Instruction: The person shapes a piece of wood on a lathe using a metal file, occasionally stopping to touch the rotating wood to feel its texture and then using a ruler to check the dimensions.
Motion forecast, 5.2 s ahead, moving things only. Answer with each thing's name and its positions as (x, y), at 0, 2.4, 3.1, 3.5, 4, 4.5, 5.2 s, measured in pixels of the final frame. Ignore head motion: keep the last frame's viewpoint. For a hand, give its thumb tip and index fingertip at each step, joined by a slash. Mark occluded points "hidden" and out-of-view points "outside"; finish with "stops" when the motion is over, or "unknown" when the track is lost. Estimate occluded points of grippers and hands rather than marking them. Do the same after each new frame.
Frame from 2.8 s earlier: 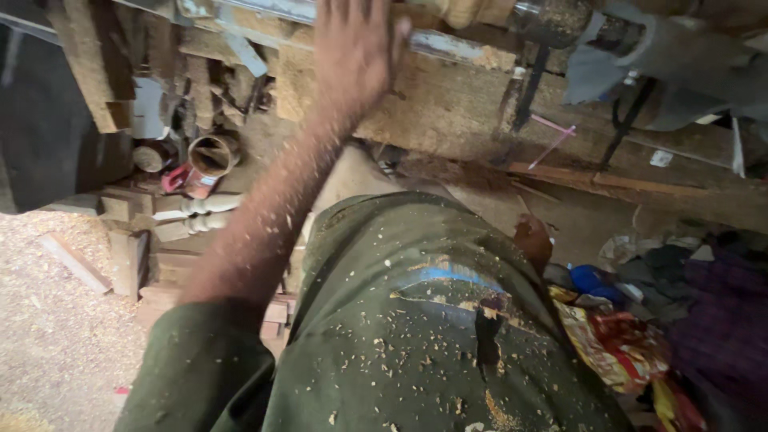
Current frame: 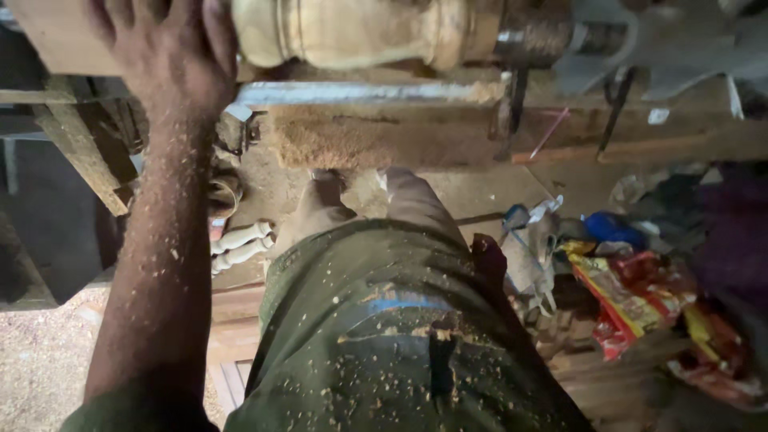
right hand: (476, 235)/(477, 232) (530, 137)/(527, 141) (645, 99)/(638, 100) (648, 126)/(643, 125) (658, 130)/(656, 126) (486, 132)/(496, 123) (474, 218)/(467, 220)

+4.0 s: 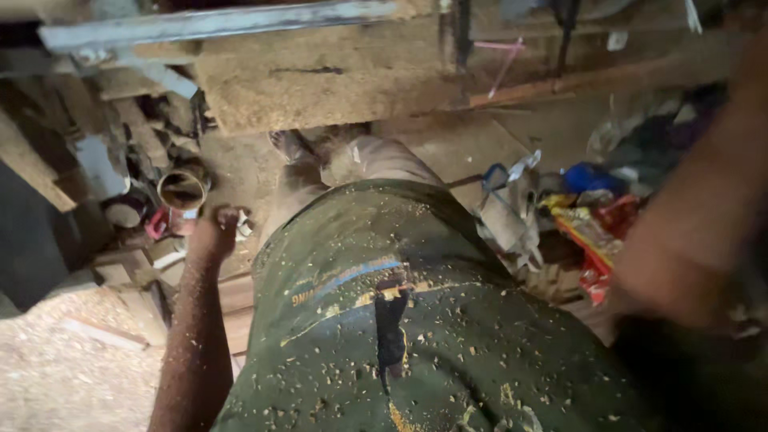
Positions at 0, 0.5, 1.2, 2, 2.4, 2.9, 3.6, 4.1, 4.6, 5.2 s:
flat metal file: hidden hidden (455, 78) outside outside outside outside outside outside outside
left hand: (238, 211)/(228, 202) (230, 173)/(219, 159) (389, 63)/(379, 41) outside outside outside outside outside outside outside
right hand: (702, 42)/(699, 38) (486, 55)/(498, 44) (468, 163)/(460, 165) (404, 45)/(395, 50) (402, 9)/(392, 9) outside/(386, 0) outside outside outside outside

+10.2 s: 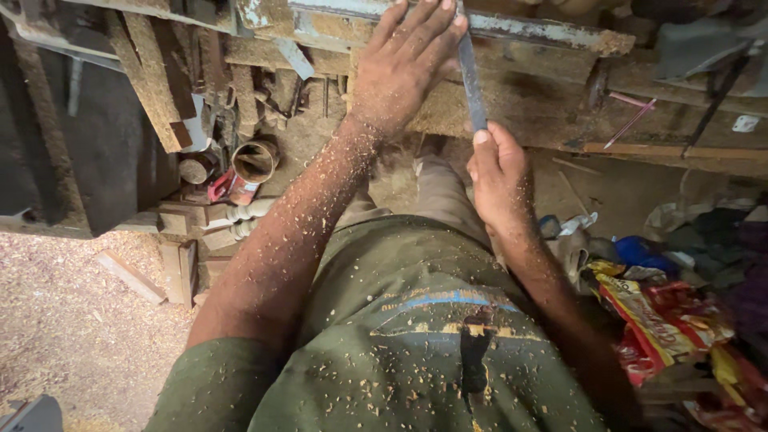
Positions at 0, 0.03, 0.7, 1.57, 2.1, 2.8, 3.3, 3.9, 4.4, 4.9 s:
flat metal file: (473, 91) (473, 91) (475, 96) (478, 97) (479, 101) (477, 89) (482, 84) (482, 80) stops
left hand: (455, 63)/(460, 14) (456, 64)/(460, 13) (461, 66)/(470, 18) (465, 70)/(477, 28) (465, 86)/(479, 39) (464, 73)/(473, 22) (468, 70)/(473, 20) (463, 62)/(471, 13) (464, 56)/(468, 10) (463, 57)/(465, 10)
right hand: (479, 135)/(467, 128) (480, 135)/(468, 129) (477, 138)/(464, 137) (478, 143)/(468, 134) (479, 143)/(470, 135) (483, 131)/(470, 127) (487, 126)/(475, 120) stops

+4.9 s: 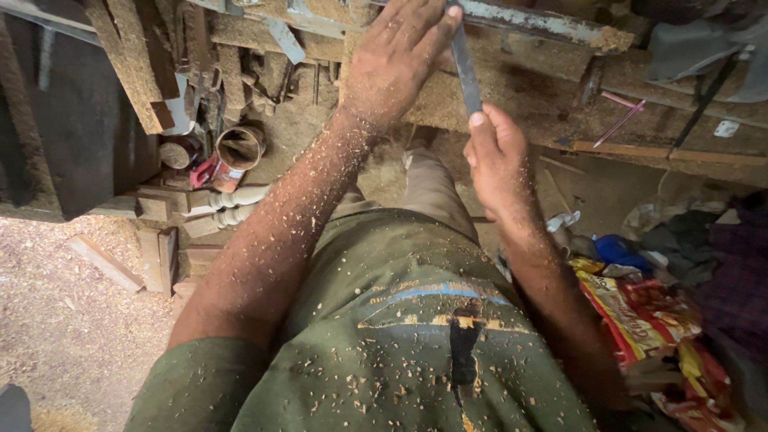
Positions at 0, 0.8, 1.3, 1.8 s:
flat metal file: (467, 74) (481, 81) (507, 89) (528, 87)
left hand: (453, 52)/(456, 2) (473, 67)/(488, 16) (499, 76)/(508, 32) (514, 78)/(527, 25)
right hand: (476, 118)/(465, 113) (479, 132)/(467, 128) (508, 138)/(496, 128) (527, 133)/(542, 88)

